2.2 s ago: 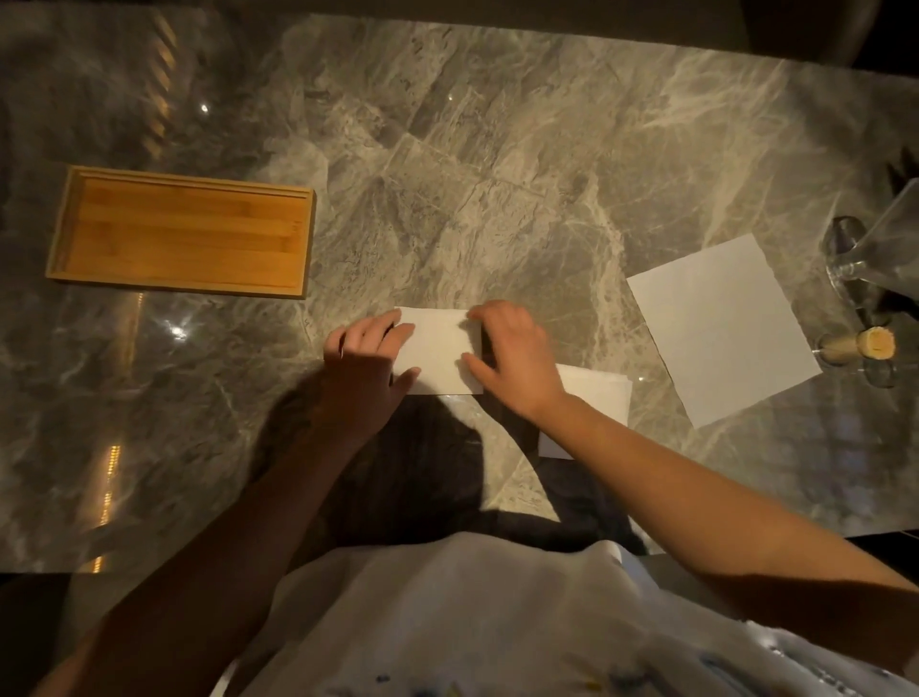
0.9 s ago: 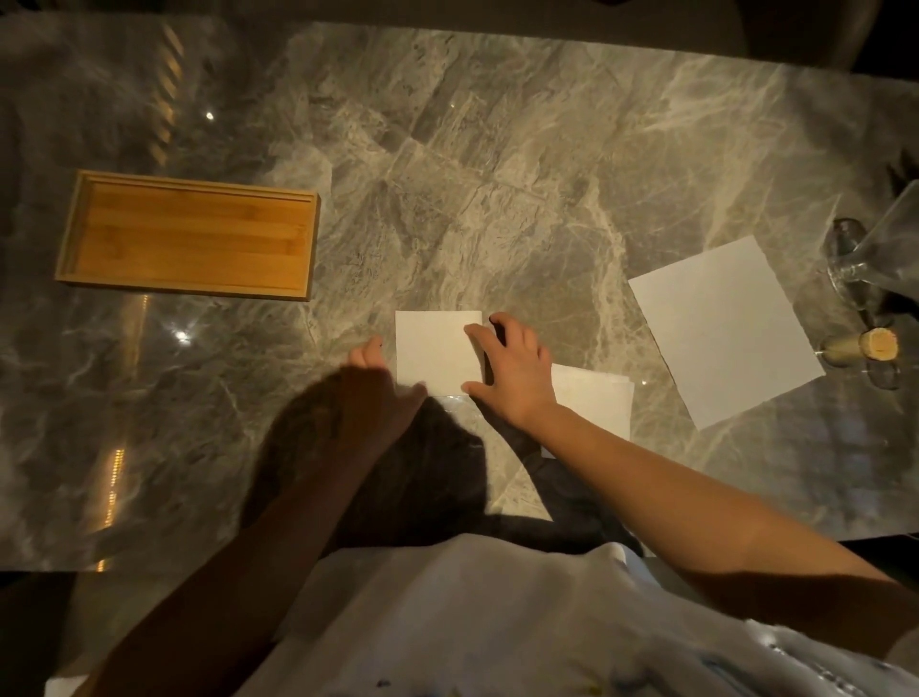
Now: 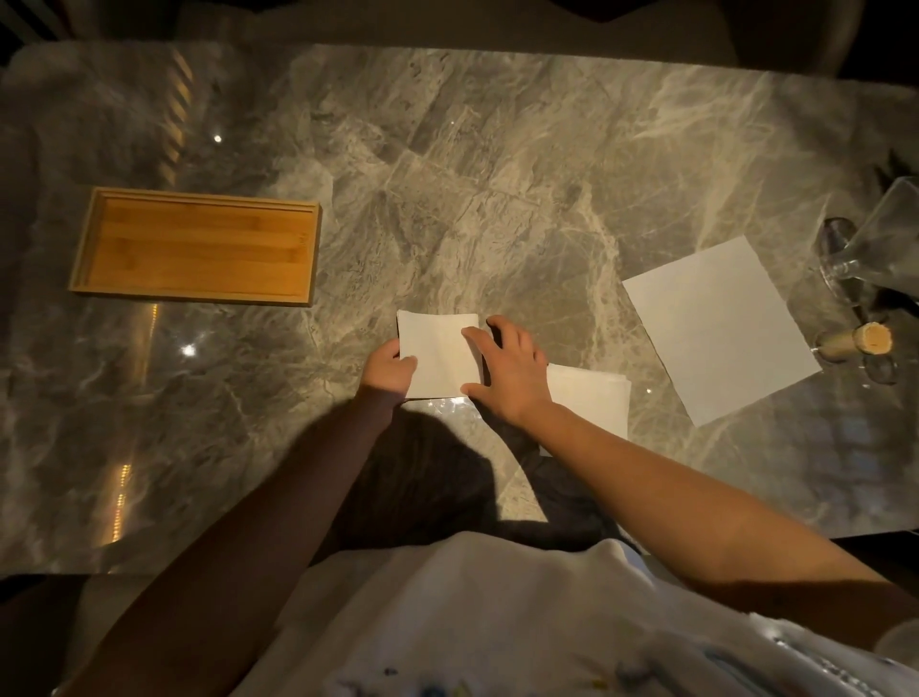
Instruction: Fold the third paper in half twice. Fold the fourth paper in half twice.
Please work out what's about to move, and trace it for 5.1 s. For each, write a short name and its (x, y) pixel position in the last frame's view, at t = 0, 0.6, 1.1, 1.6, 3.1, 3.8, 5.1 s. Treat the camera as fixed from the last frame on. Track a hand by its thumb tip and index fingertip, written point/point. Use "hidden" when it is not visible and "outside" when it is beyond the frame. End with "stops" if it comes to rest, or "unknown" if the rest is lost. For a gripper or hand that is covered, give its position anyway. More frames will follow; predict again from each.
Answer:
folded white paper napkin: (439, 355) (476, 360) (556, 410) (583, 418) (589, 413) stops
white paper napkin: (721, 329) (721, 329) (721, 329) (721, 329) (721, 330) (617, 296) (437, 373)
left hand: (411, 360)/(418, 346) (443, 363)/(456, 334) (509, 400)/(518, 402) (536, 398)/(543, 402) (532, 410)/(523, 418) (490, 369)/(485, 323) (387, 440)/(377, 398)
right hand: (462, 385)/(469, 329) (507, 358)/(497, 359) (590, 403)/(587, 395) (619, 417)/(610, 416) (695, 409)/(710, 388) (587, 322)/(580, 319) (521, 392)/(510, 379)

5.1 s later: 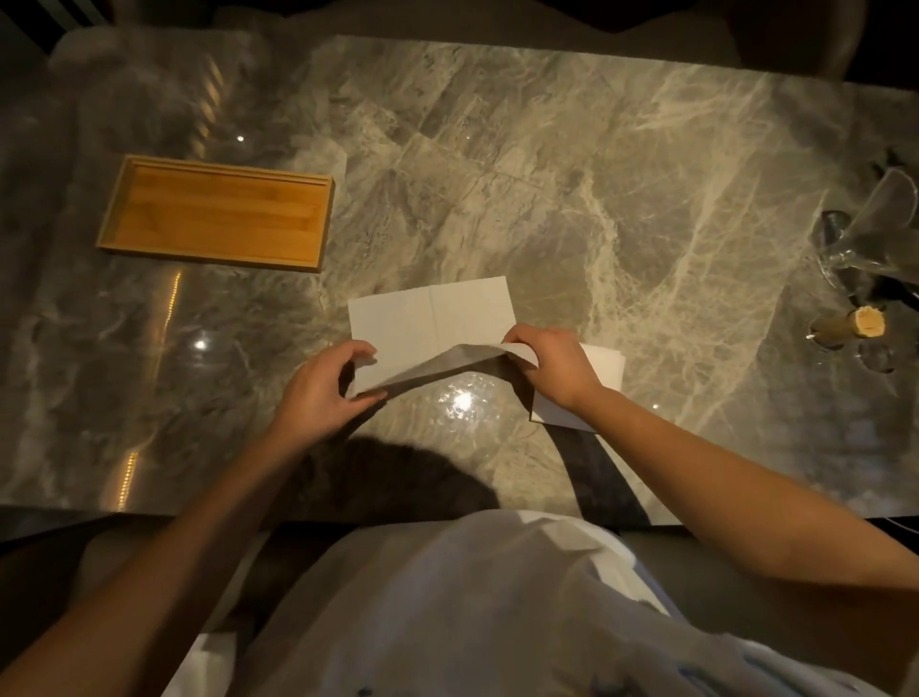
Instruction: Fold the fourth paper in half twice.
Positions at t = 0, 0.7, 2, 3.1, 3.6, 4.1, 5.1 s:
white paper napkin: (437, 341) (424, 344) (417, 340) (411, 350) (408, 341) (409, 352) (416, 349)
left hand: (384, 397)/(377, 356) (361, 377)/(351, 352) (380, 390)/(381, 354) (380, 404)/(391, 356) (358, 400)/(395, 359) (355, 394)/(391, 368) (383, 362)/(379, 361)
right hand: (517, 360)/(506, 347) (499, 351)/(502, 322) (430, 368)/(424, 350) (450, 416)/(436, 380) (440, 383)/(440, 380) (447, 387)/(437, 373) (448, 374)/(457, 345)

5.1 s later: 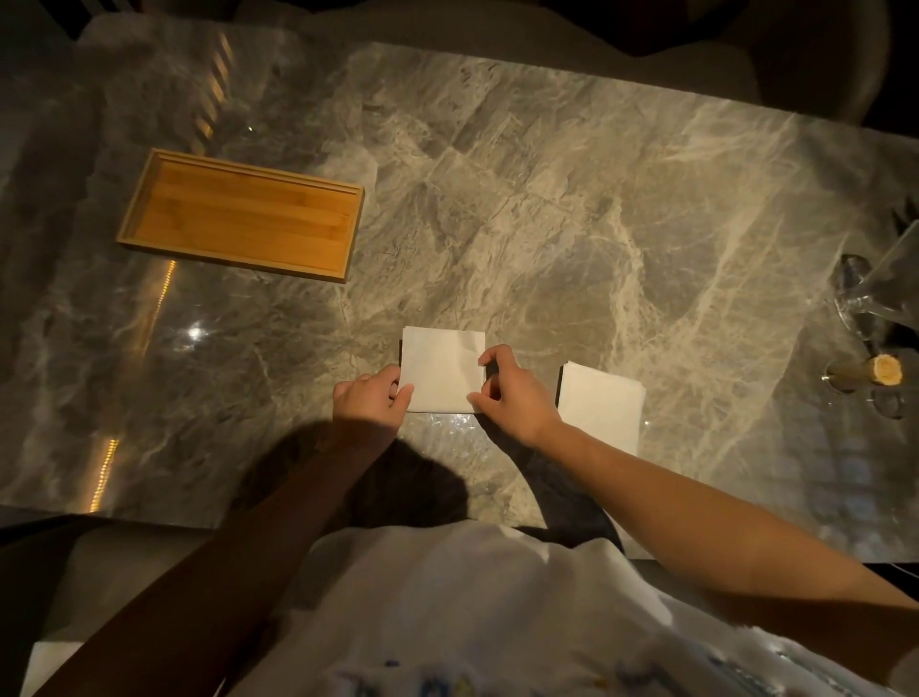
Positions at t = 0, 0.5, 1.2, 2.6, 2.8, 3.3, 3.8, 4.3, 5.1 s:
white paper napkin: (442, 369) (443, 370) (442, 369) (443, 370) (441, 369) (445, 373) (465, 402) (560, 399) (602, 416)
left hand: (406, 380)/(401, 378) (405, 375)/(398, 381) (404, 383)/(395, 364) (415, 388)/(404, 323) (415, 383)/(400, 319) (424, 378)/(423, 368) (444, 385)/(453, 380) (525, 379)/(535, 366) (566, 398)/(574, 392)
right hand: (470, 396)/(481, 367) (476, 391)/(485, 364) (478, 391)/(488, 372) (474, 401)/(476, 348) (474, 384)/(480, 337) (490, 376)/(503, 362) (488, 391)/(486, 385) (591, 396)/(595, 382) (643, 411)/(640, 382)

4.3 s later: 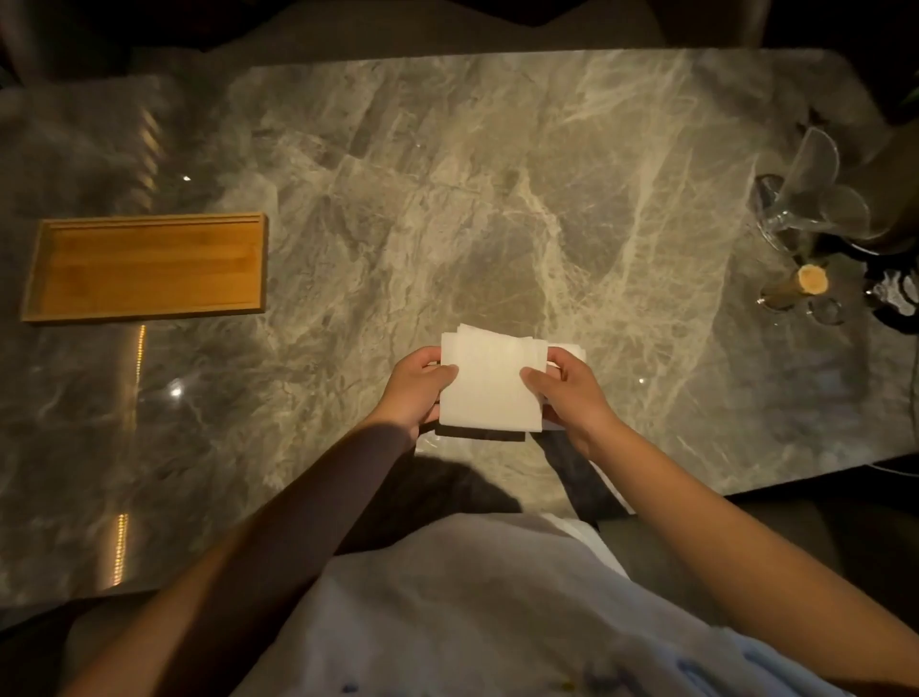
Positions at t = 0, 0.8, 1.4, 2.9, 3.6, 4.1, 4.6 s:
white paper napkin: (492, 379) (543, 386) (543, 385) (538, 382) (406, 344) (252, 289) (210, 253)
stack of folded white napkins: hidden hidden hidden (538, 386) (407, 349) (254, 293) (210, 257)
left hand: (452, 367)/(461, 353) (502, 377)/(510, 369) (511, 385)/(488, 358) (512, 386)/(500, 370) (373, 352)/(377, 324) (205, 283)/(214, 275) (168, 241)/(180, 239)
right hand: (523, 370)/(523, 355) (583, 372)/(576, 344) (585, 368)/(600, 336) (568, 373)/(565, 364) (446, 340)/(439, 340) (291, 279)/(292, 275) (252, 215)/(229, 241)

